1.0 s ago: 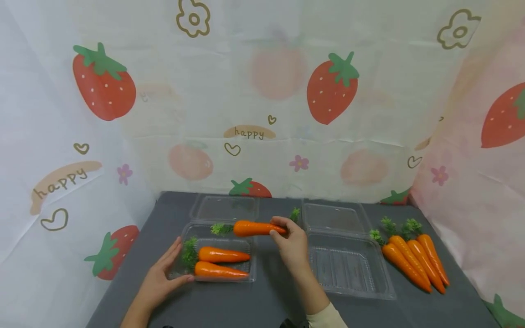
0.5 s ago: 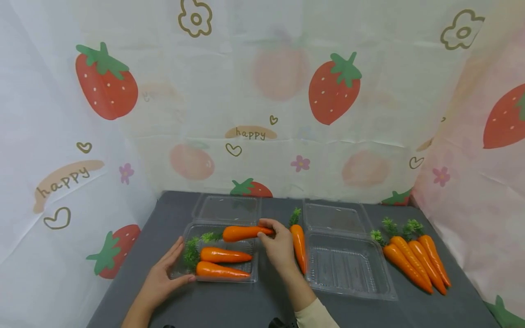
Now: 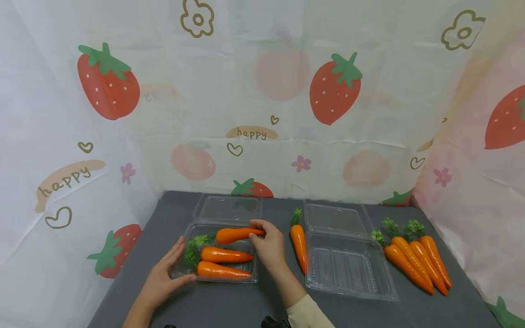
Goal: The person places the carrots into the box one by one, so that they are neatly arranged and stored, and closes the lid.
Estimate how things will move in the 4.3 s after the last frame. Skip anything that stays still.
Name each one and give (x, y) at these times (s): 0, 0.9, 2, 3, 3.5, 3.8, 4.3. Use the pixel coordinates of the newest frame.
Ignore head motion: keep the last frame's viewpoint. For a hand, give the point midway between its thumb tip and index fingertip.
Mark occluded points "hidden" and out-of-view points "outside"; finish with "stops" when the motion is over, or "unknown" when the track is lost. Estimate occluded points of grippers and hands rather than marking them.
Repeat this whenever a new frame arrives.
orange toy carrot: (235, 235) (228, 239) stops
right hand: (248, 223) (239, 226) (234, 230) (247, 225) (259, 223) (264, 223) (272, 223)

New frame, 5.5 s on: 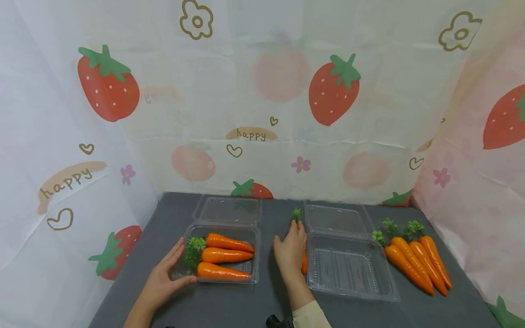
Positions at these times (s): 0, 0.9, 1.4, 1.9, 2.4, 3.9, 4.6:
orange toy carrot: (301, 244) (282, 239) (281, 238) (281, 237) (275, 232) (246, 225) (223, 231)
right hand: (281, 223) (277, 228) (278, 230) (277, 228) (271, 223) (242, 217) (220, 224)

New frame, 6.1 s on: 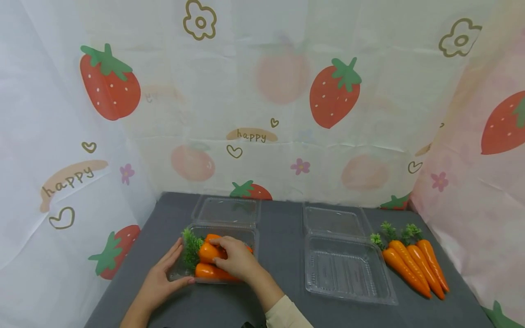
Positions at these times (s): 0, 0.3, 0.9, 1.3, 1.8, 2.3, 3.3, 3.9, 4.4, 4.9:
left hand: (193, 253) (193, 254) (193, 254) (193, 253) (193, 253) (189, 251) (178, 231) (186, 218) (192, 217) (192, 217)
right hand: (211, 244) (211, 247) (213, 250) (217, 250) (222, 247) (227, 242) (250, 220) (255, 214) (256, 218) (255, 218)

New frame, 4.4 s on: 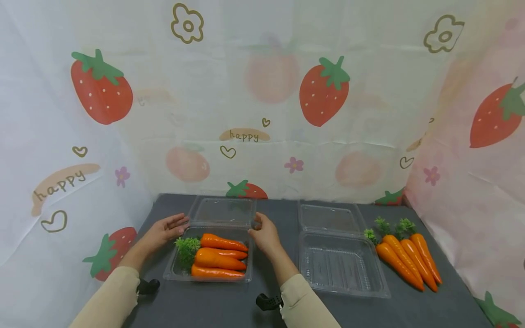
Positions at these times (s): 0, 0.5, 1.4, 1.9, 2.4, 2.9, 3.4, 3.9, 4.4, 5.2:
clear plastic clamshell box: (217, 241) (216, 240) (216, 236) (215, 239) (214, 241) (213, 244) (211, 248) stops
left hand: (188, 217) (188, 218) (188, 218) (188, 219) (189, 220) (189, 221) (187, 222) (187, 220) (182, 223) (175, 244)
right hand: (251, 217) (250, 217) (251, 217) (249, 220) (253, 215) (255, 215) (252, 220) (251, 223) (251, 227) (249, 243)

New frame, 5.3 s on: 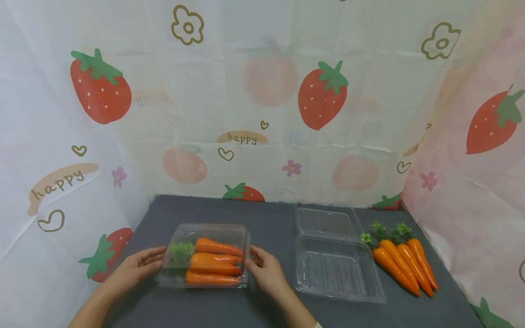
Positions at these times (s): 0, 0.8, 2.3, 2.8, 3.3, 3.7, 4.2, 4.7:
orange toy carrot: (216, 247) (216, 248) (222, 231) (222, 232) (221, 231) stops
orange toy carrot: (212, 263) (211, 264) (219, 245) (219, 246) (218, 245) stops
clear plastic clamshell box: (206, 255) (208, 257) (214, 239) (214, 239) (212, 238) (210, 237) stops
left hand: (170, 248) (166, 262) (180, 253) (182, 254) (179, 252) (178, 251) (177, 250) (171, 249)
right hand: (245, 247) (244, 260) (246, 249) stops

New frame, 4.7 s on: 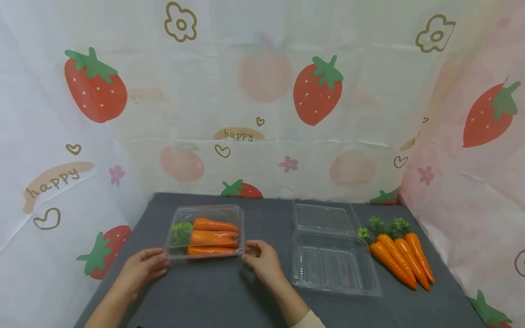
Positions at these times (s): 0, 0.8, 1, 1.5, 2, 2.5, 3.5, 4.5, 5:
left hand: (169, 246) (173, 230) (177, 227) (198, 223) (236, 228) (267, 241) (294, 254) (301, 259) (298, 262)
right hand: (242, 244) (252, 241) (255, 241) (270, 242) (291, 242) (313, 240) (353, 237) (370, 244) (371, 247)

